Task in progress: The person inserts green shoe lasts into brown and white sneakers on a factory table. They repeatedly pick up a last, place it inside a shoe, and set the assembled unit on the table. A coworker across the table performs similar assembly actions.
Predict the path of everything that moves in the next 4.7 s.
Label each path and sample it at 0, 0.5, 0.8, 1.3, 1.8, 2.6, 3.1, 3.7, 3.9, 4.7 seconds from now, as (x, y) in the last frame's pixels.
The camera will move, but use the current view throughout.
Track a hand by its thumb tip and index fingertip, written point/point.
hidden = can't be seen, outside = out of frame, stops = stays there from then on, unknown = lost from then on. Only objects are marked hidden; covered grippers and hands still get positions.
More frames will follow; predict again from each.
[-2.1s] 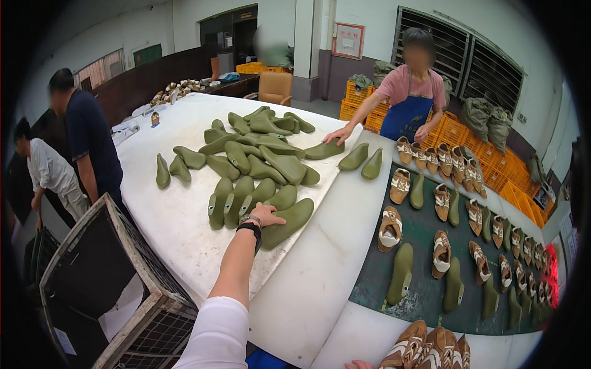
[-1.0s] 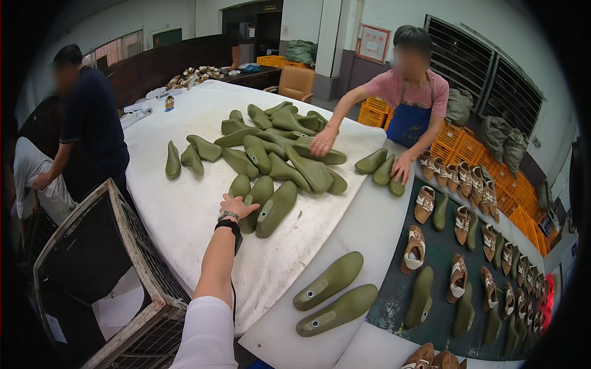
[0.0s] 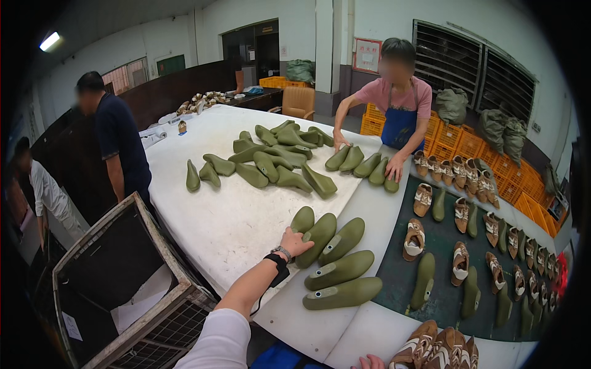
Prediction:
green shoe last: (299, 226) (297, 227) (294, 247) stops
green shoe last: (293, 179) (293, 179) (293, 179) (288, 179) (265, 226) (248, 219) stops
green shoe last: (266, 165) (266, 165) (266, 165) (266, 165) (266, 165) (266, 165) (305, 204) (274, 234) stops
green shoe last: (251, 175) (251, 175) (251, 175) (251, 175) (251, 175) (241, 173) (281, 196) (311, 166) (341, 169) (349, 191)
green shoe last: hidden hidden hidden hidden hidden hidden (272, 160) (272, 160) (278, 166) (303, 192)
left hand: (314, 245)/(301, 236) (315, 258)/(304, 231) (305, 234)/(301, 219) (304, 189)/(305, 189) (291, 222)/(279, 221) (236, 195)/(228, 186) (261, 206)/(262, 202) (307, 145)/(298, 145) (326, 147)/(319, 147) (285, 204)/(281, 196)
right hand: (355, 368)/(363, 358) (353, 368)/(361, 357) (357, 365)/(365, 353) outside/(365, 361) (357, 368)/(366, 354) outside/(374, 362) (358, 364)/(365, 351) stops

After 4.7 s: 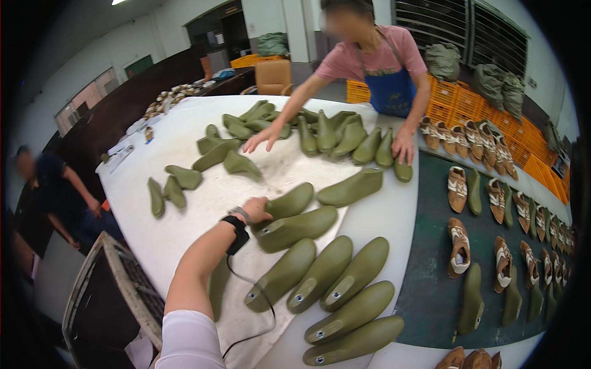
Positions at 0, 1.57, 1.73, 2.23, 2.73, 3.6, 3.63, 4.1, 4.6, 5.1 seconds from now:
green shoe last: (219, 286) (239, 284) (241, 293) (248, 302) stops
green shoe last: (289, 201) (302, 251) stops
green shoe last: (174, 192) (174, 192) (174, 192) (174, 192) (174, 188) (227, 268) (229, 266) (229, 252) (216, 273) (222, 285)
left hand: (270, 217)/(264, 205) (256, 295)/(239, 268) (259, 298)/(240, 271) (194, 234)/(189, 217) (188, 201)/(186, 193) (219, 243)/(209, 230) (227, 259)/(216, 239) (241, 287)/(215, 253) (218, 286)/(203, 266) (224, 300)/(212, 278)
right hand: outside outside outside outside outside outside/(391, 368) outside/(391, 368) outside/(389, 368) outside/(385, 360) outside/(384, 363)

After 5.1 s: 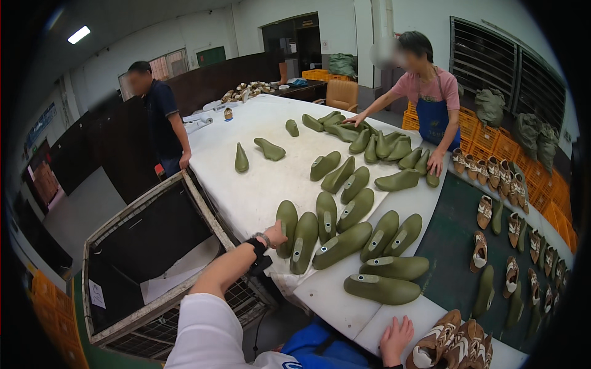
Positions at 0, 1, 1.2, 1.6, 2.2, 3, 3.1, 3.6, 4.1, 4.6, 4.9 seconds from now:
green shoe last: (241, 159) (238, 159) (254, 153) (326, 160) (268, 195) (384, 327) (395, 348) (482, 282) (456, 283) (466, 287) (466, 287)
left hand: (285, 238)/(279, 221) (240, 174)/(237, 170) (262, 165)/(258, 166) (311, 172)/(309, 170) (253, 195)/(249, 200) (360, 318)/(370, 310) (376, 325)/(386, 316) (386, 288)/(390, 261) (387, 287)/(390, 266) (395, 295)/(390, 272) (411, 331)/(420, 306)

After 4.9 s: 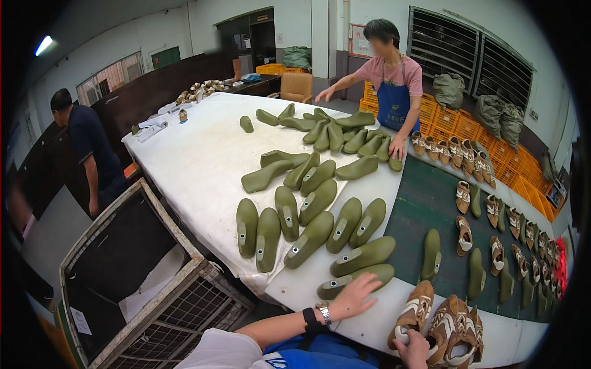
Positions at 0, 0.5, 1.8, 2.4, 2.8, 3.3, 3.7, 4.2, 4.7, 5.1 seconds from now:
brown and white sneaker: (412, 315) (387, 285) (417, 268) (446, 229) stops
brown and white sneaker: (442, 327) (442, 327) (442, 327) (442, 327) (442, 327) (441, 324) (431, 312) (421, 285) (423, 278) (409, 272)
left hand: (375, 302)/(379, 278) (374, 293)/(370, 269) (366, 289)/(370, 266) (352, 286)/(353, 266) (349, 286)/(352, 267) (348, 286)/(352, 267) (348, 285)/(352, 267) (352, 285)/(353, 268) (353, 285)/(354, 268) (383, 297)/(385, 263)
right hand: (396, 340)/(404, 331) (393, 310)/(411, 289) (396, 289)/(404, 280) (416, 274)/(424, 259) (424, 350)/(437, 339) (411, 354)/(436, 338) (398, 334)/(416, 322) (426, 288)/(435, 283) (437, 289)/(440, 281) (425, 307)/(429, 282)

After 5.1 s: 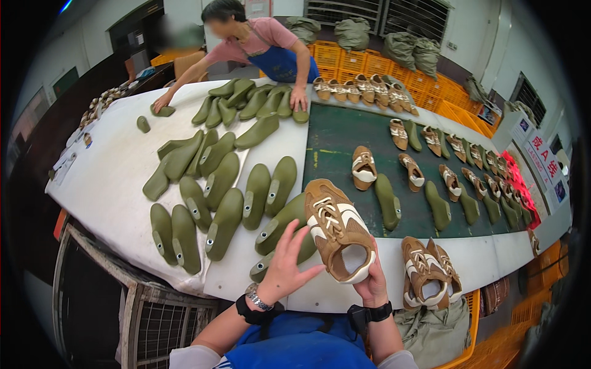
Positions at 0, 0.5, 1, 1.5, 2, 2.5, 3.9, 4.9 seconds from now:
brown and white sneaker: (338, 230) (320, 235) (320, 238) (316, 239) (310, 252) (370, 269) (365, 239) hidden
left hand: (318, 266)/(305, 230) (310, 257)/(300, 230) (308, 251)/(298, 246) (297, 247)/(290, 249) (310, 263)/(302, 252) (280, 270)/(276, 250) (286, 287)/(287, 267) (290, 288)/(287, 271)
right hand: (369, 265)/(366, 234) (343, 274)/(349, 239) (324, 279)/(342, 242) (321, 278)/(339, 242) (318, 290)/(323, 280) (361, 301)/(373, 291) (355, 285)/(367, 273) (340, 284)/(349, 269)

